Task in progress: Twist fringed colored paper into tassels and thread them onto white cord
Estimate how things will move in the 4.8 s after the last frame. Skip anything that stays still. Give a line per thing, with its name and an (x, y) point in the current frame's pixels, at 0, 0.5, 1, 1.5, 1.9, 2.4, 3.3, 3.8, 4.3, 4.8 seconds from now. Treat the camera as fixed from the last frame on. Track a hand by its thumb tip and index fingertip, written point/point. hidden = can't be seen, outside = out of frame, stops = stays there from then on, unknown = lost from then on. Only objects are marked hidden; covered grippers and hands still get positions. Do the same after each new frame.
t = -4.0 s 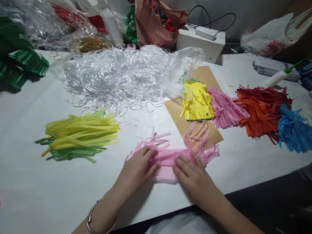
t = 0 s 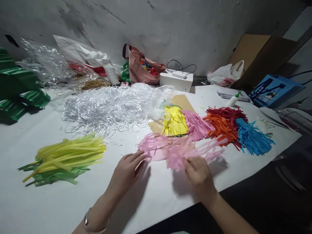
pink fringed tissue paper: (183, 156) (173, 185) (141, 197) (108, 203) (122, 194) (118, 202) (135, 203) (129, 207) stops
pink fringed tissue paper: (158, 146) (164, 150) stops
left hand: (143, 162)/(147, 157) (160, 209)/(168, 191) (118, 216)/(129, 196) outside/(34, 211) (113, 213)/(126, 202) (77, 220)/(73, 229) (122, 211)/(128, 199) (116, 215)/(122, 210) (110, 211)/(114, 211) (112, 203)/(115, 207)
right hand: (188, 164)/(180, 158) (168, 207)/(158, 203) (153, 192)/(148, 190) (125, 193)/(123, 195) (134, 202)/(128, 199) (138, 200)/(128, 198) (145, 208)/(143, 191) (144, 205)/(138, 212) (141, 193)/(139, 198) (142, 191)/(141, 190)

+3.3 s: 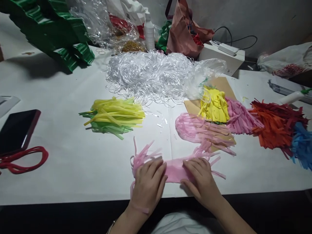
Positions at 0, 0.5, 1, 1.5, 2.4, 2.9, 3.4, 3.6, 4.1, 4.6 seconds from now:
pink fringed tissue paper: (175, 170) (170, 173) (167, 172) (167, 171) (170, 167) (168, 170) (167, 172) (169, 170) (169, 168) (164, 167)
left hand: (163, 173)/(168, 165) (158, 175)/(162, 172) (153, 169)/(156, 171) (154, 163)/(155, 167) (157, 173)/(162, 170) (155, 178)/(162, 175) (156, 178)/(162, 177) (156, 176)/(160, 176) (156, 162)/(153, 168) (156, 162)/(158, 164)
right hand: (184, 178)/(182, 163) (185, 176)/(180, 180) (180, 164)/(177, 167) (180, 163)/(178, 161) (168, 191)/(159, 181) (182, 185)/(173, 174) (180, 179)/(173, 176) (184, 175)/(180, 175) (184, 165)/(183, 169) (174, 173)/(169, 173)

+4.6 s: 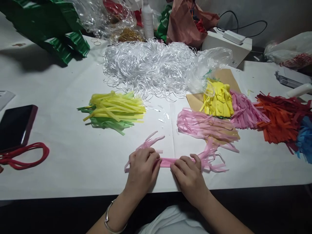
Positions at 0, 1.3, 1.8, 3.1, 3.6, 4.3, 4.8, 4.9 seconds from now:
pink fringed tissue paper: (167, 162) (172, 162) (175, 162) (174, 160) (172, 160) (198, 201) (219, 170) (219, 165)
left hand: (158, 158)/(160, 159) (159, 162)/(160, 166) (159, 159)/(162, 162) (160, 160)/(162, 163) (166, 159)/(168, 163) (206, 187)/(201, 190) (219, 151)/(212, 152) (218, 148)/(210, 147)
right hand: (176, 168)/(172, 168) (187, 161)/(184, 163) (190, 158)/(188, 160) (188, 158)/(186, 161) (180, 162)/(177, 165) (225, 189)/(204, 181) (225, 157)/(225, 149) (223, 153)/(224, 146)

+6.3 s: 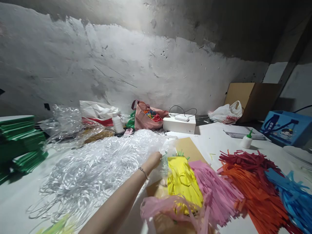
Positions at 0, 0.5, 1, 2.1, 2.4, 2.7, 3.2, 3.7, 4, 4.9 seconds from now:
left hand: (165, 160)/(164, 156) (160, 157)/(160, 155) (154, 206)/(153, 204) unknown

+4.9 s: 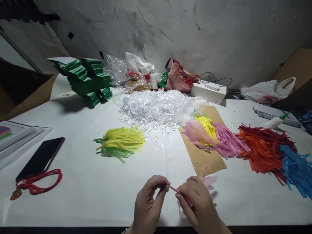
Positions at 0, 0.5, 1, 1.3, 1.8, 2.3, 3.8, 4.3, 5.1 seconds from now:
pink fringed tissue paper: (190, 198) (121, 142) stops
pink fringed tissue paper: (197, 134) (197, 134) (197, 134) (195, 133) (198, 154) (179, 186) (185, 192) (185, 186) (185, 186)
left hand: (166, 186)/(166, 182) (98, 131)/(97, 133) unknown
right hand: (181, 194)/(177, 194) (195, 187)/(194, 175) (208, 158)/(205, 152) (202, 127)/(203, 121) (196, 169)/(191, 170) (192, 204)/(183, 200) (199, 207)/(189, 198) (197, 189)/(194, 194) (198, 179)/(198, 188)

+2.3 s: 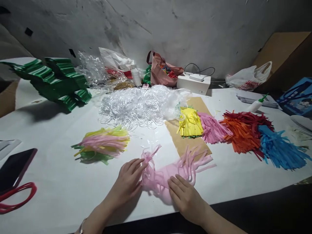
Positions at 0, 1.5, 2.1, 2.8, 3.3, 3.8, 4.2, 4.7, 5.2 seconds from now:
pink fringed tissue paper: (166, 179) (170, 181) (171, 174) (172, 173) (171, 172) (176, 169) (173, 175) (174, 175) (173, 172)
left hand: (139, 178)/(149, 166) (156, 191)/(164, 192) (155, 177)/(160, 176) (161, 167)/(160, 173) (162, 166)/(160, 172) (173, 188)/(182, 182) (161, 176)/(168, 175) (162, 180)/(169, 176) (161, 175)/(164, 177)
right hand: (176, 193)/(168, 191) (183, 195)/(173, 188) (181, 178)/(178, 184) (183, 169)/(183, 177) (178, 181)/(173, 182) (179, 182)/(177, 188) (179, 184)/(176, 185) (186, 180)/(181, 179) (184, 172)/(185, 179)

